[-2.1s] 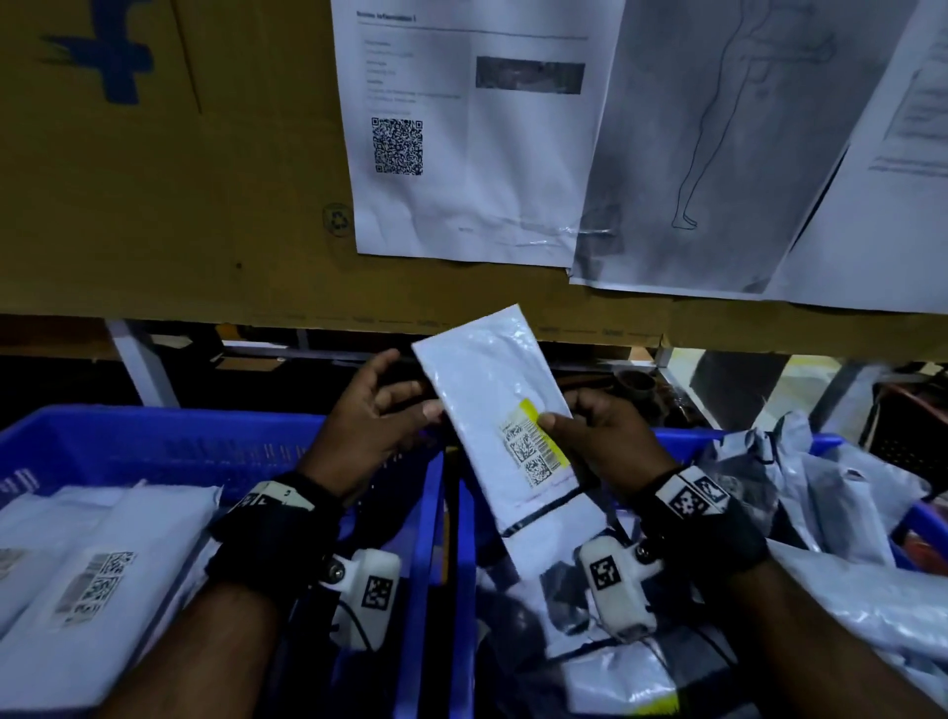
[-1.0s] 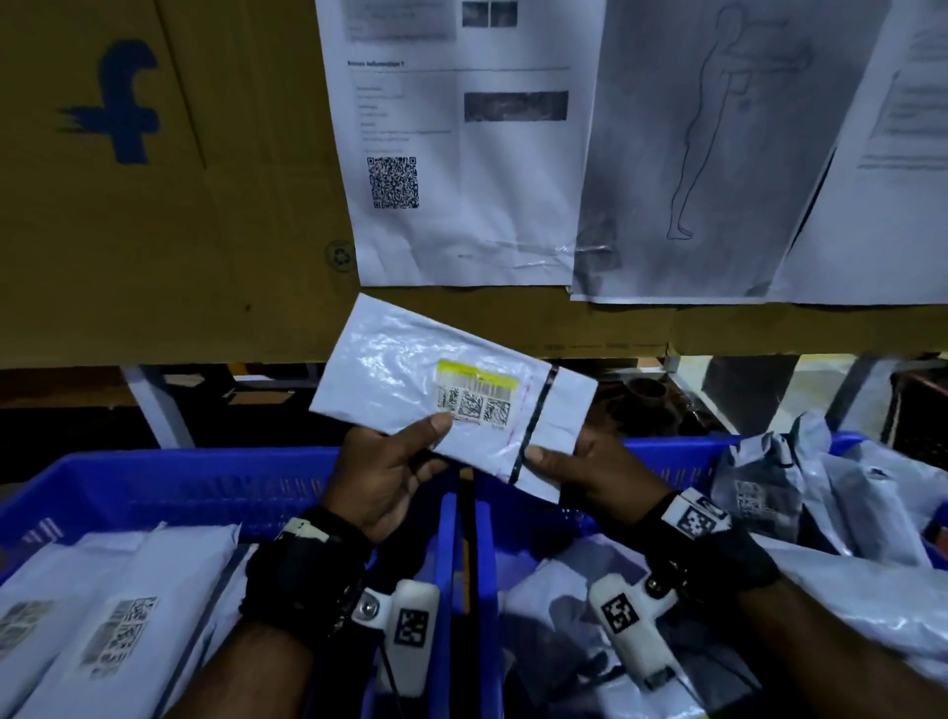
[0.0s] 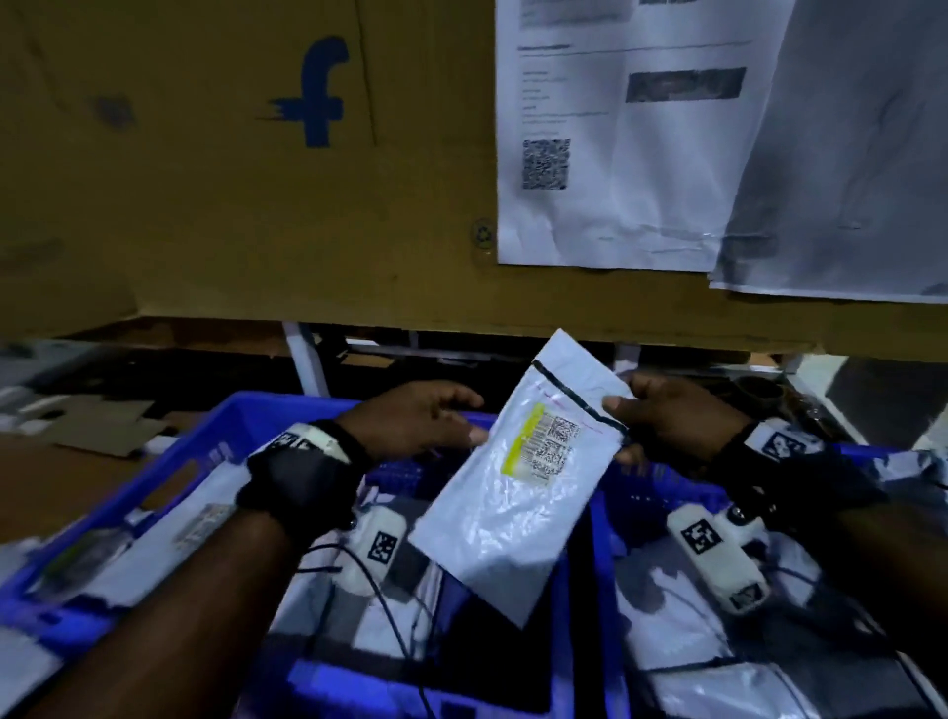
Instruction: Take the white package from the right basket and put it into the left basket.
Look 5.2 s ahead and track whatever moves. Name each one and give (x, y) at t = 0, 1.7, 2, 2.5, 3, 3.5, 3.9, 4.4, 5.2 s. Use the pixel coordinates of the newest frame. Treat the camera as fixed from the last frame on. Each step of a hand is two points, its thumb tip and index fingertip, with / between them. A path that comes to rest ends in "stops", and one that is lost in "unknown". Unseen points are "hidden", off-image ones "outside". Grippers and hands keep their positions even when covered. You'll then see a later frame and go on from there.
flat white package with black stripe and yellow label: (521, 476) (371, 571) (376, 572) (383, 558) stops
white package with yellow label at its end: hidden hidden hidden hidden hidden hidden hidden (806, 464) (679, 425)
left hand: (482, 439)/(483, 409) (349, 534)/(355, 529) (350, 539)/(354, 531) (371, 506)/(356, 511) (500, 434)/(488, 440) (756, 463)/(733, 465) (807, 518)/(786, 513) (796, 468)/(798, 427) (693, 380)/(688, 350)
right hand: (601, 401)/(586, 397) (403, 551)/(435, 520) (418, 519)/(448, 488) (414, 480)/(440, 463) (509, 420)/(527, 418) (853, 619)/(828, 537) (853, 557)/(870, 563) (832, 365)/(813, 331) (694, 336)/(667, 326)

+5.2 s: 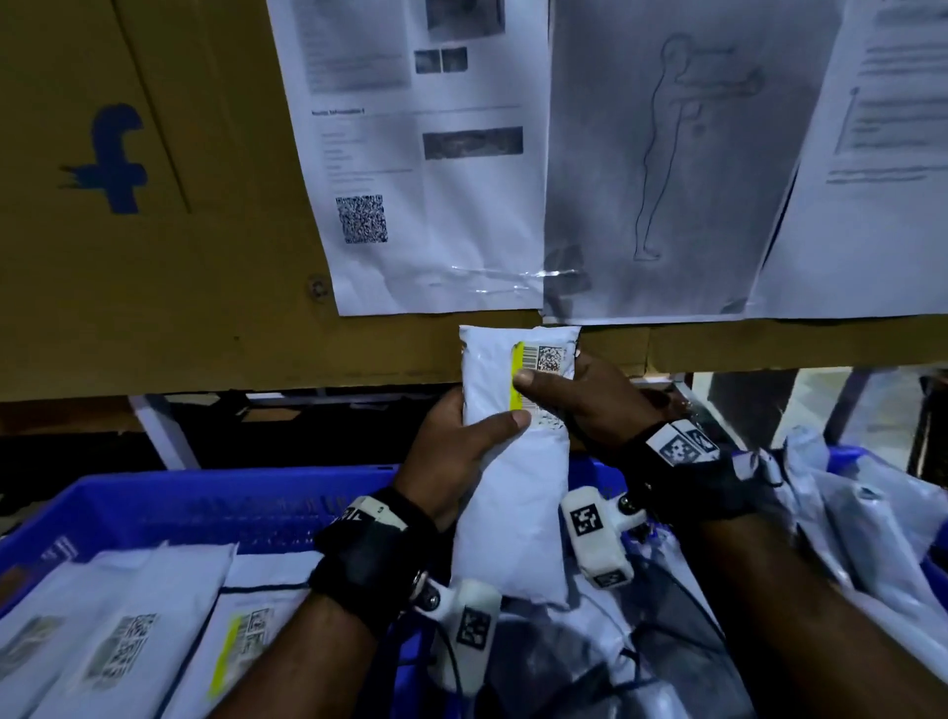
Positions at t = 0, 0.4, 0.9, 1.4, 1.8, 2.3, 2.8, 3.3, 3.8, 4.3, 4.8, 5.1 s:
white package with yellow label at its end: (515, 463) (506, 458) (490, 463) (485, 466) (496, 473) (505, 468) (500, 464) (499, 437) (251, 501) (234, 632) (228, 652) (229, 646)
left hand: (524, 416)/(523, 385) (508, 426)/(509, 388) (484, 408)/(481, 380) (444, 397)/(451, 379) (479, 412)/(474, 385) (511, 448)/(499, 398) (500, 437)/(484, 393) (473, 441)/(475, 401) (228, 478)/(243, 477) (212, 599)/(181, 623) (211, 631)/(180, 639) (206, 630)/(180, 631)
right hand: (508, 376)/(503, 364) (511, 435)/(498, 403) (495, 470)/(481, 417) (492, 488)/(475, 445) (498, 426)/(485, 415) (524, 388)/(505, 410) (532, 374)/(512, 399) (522, 387)/(514, 373) (288, 457)/(283, 448) (283, 582)/(289, 583) (261, 636)/(272, 620) (265, 619)/(277, 570)

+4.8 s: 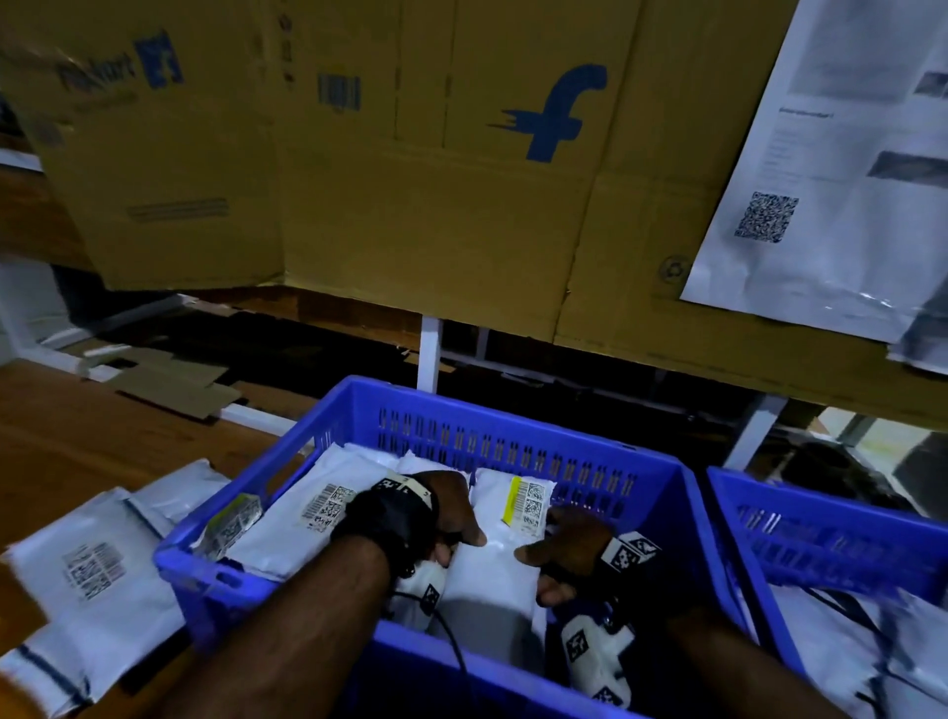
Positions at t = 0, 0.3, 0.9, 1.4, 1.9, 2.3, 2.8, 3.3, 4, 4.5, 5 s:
left hand: (481, 545)/(461, 543) (478, 542)/(460, 536) (476, 540)/(488, 501) (476, 537)/(486, 499) (551, 450)/(542, 428) (780, 446)/(770, 431) outside outside/(944, 611) (924, 538)/(897, 528) outside/(931, 538) outside/(944, 541)
right hand: (520, 563)/(522, 552) (521, 550)/(524, 509) (499, 587)/(505, 496) (496, 578)/(509, 491) (595, 424)/(600, 441) (780, 472)/(786, 477) outside outside/(936, 681) outside outside outside

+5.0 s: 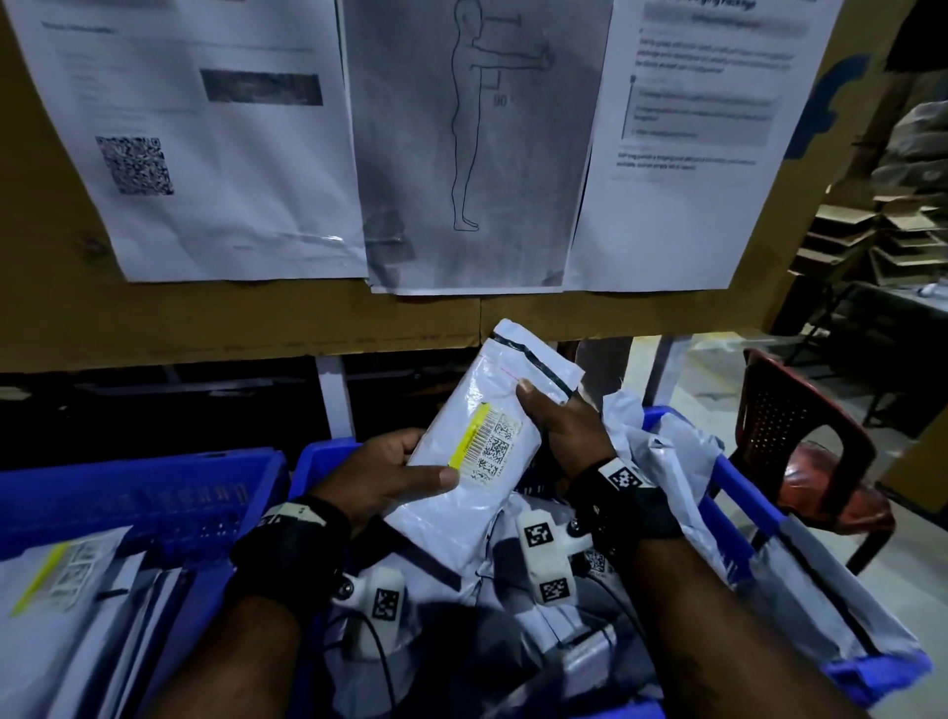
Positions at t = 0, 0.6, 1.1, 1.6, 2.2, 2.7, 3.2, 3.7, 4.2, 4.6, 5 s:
puffy white package with black stripe and yellow label: (483, 445) (469, 443) (470, 437) (358, 393) outside outside outside outside outside outside outside
left hand: (460, 484)/(460, 452) (453, 465)/(456, 444) (452, 453)/(455, 426) (331, 371)/(325, 343) outside outside outside outside outside outside (132, 448)/(133, 435)
right hand: (519, 382)/(517, 362) (475, 426)/(466, 411) (502, 377)/(481, 386) (394, 321)/(389, 340) outside outside outside outside outside outside (233, 454)/(245, 447)

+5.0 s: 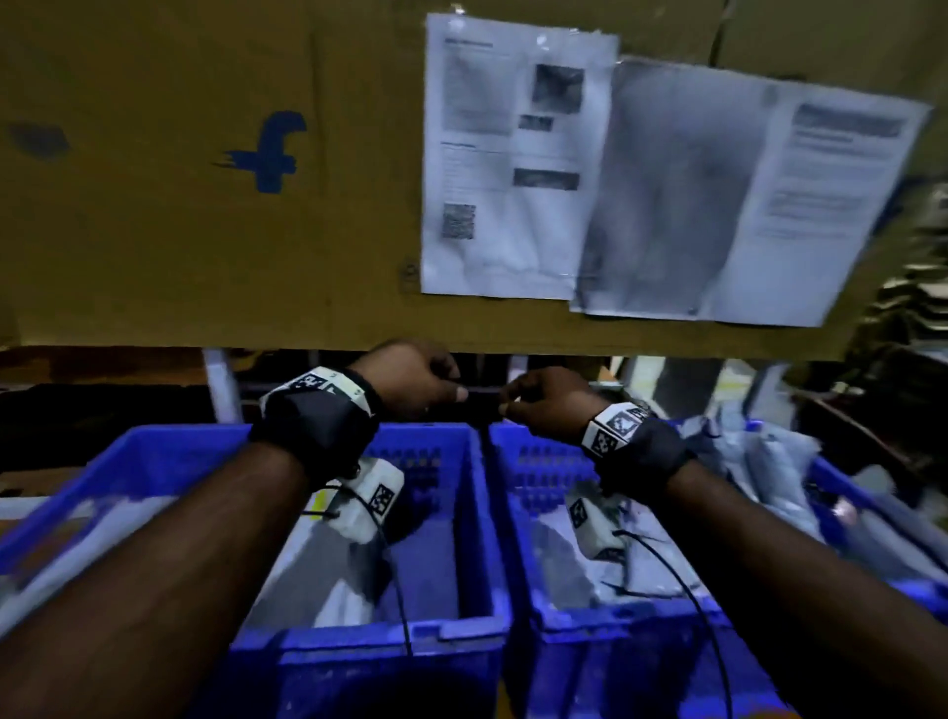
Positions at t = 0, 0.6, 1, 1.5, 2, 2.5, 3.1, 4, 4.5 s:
white package with white barcode label: hidden hidden hidden (677, 440) (641, 396) (647, 421) (612, 435) (639, 451) (625, 406)
left hand: (466, 393)/(457, 387) (641, 449)/(629, 447) (623, 477)/(617, 477) (638, 426)/(618, 445) (637, 428)/(624, 419) (559, 415)/(588, 404) (562, 391)/(561, 377) (646, 443)/(617, 413) (576, 395)/(564, 392)
right hand: (502, 409)/(502, 407) (656, 512)/(650, 494) (668, 535)/(650, 507) (656, 408)/(643, 407) (663, 375)/(656, 357) (691, 386)/(664, 390) (624, 447)/(609, 425) (650, 392)/(634, 393) (678, 390)/(668, 379)

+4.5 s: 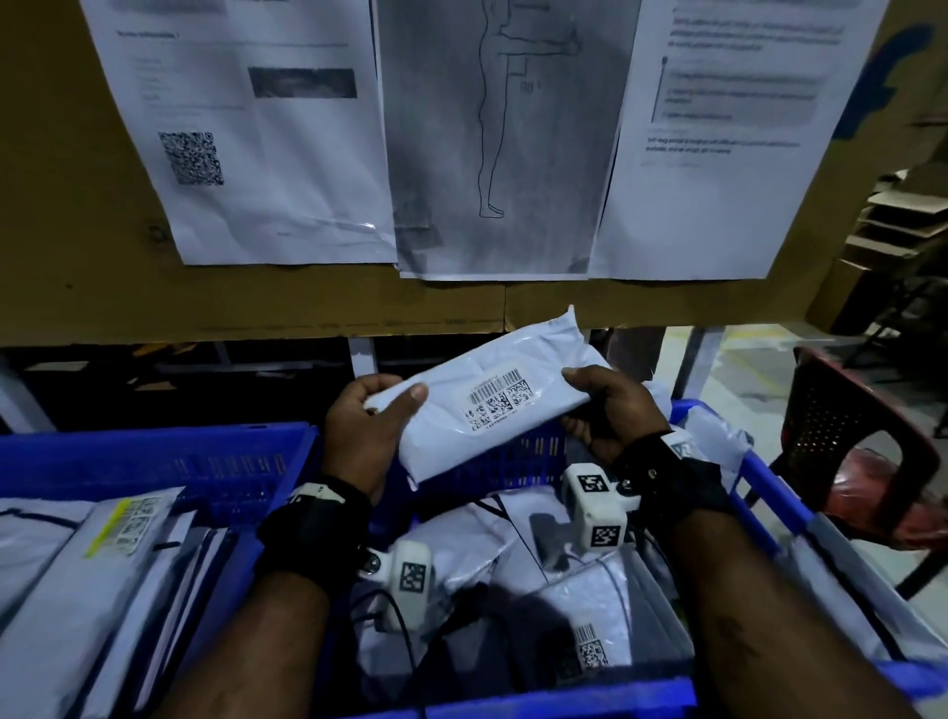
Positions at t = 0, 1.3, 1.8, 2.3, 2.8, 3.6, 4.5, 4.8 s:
white package with white barcode label: (489, 400) (475, 407) (479, 409) (434, 400) (47, 443) outside outside outside
left hand: (421, 389)/(402, 386) (377, 367)/(375, 370) (370, 368)/(380, 374) (336, 346)/(338, 355) outside outside outside outside
right hand: (563, 376)/(554, 360) (555, 357)/(546, 364) (566, 343)/(554, 372) (513, 362)/(504, 352) (198, 360)/(210, 333) outside outside outside

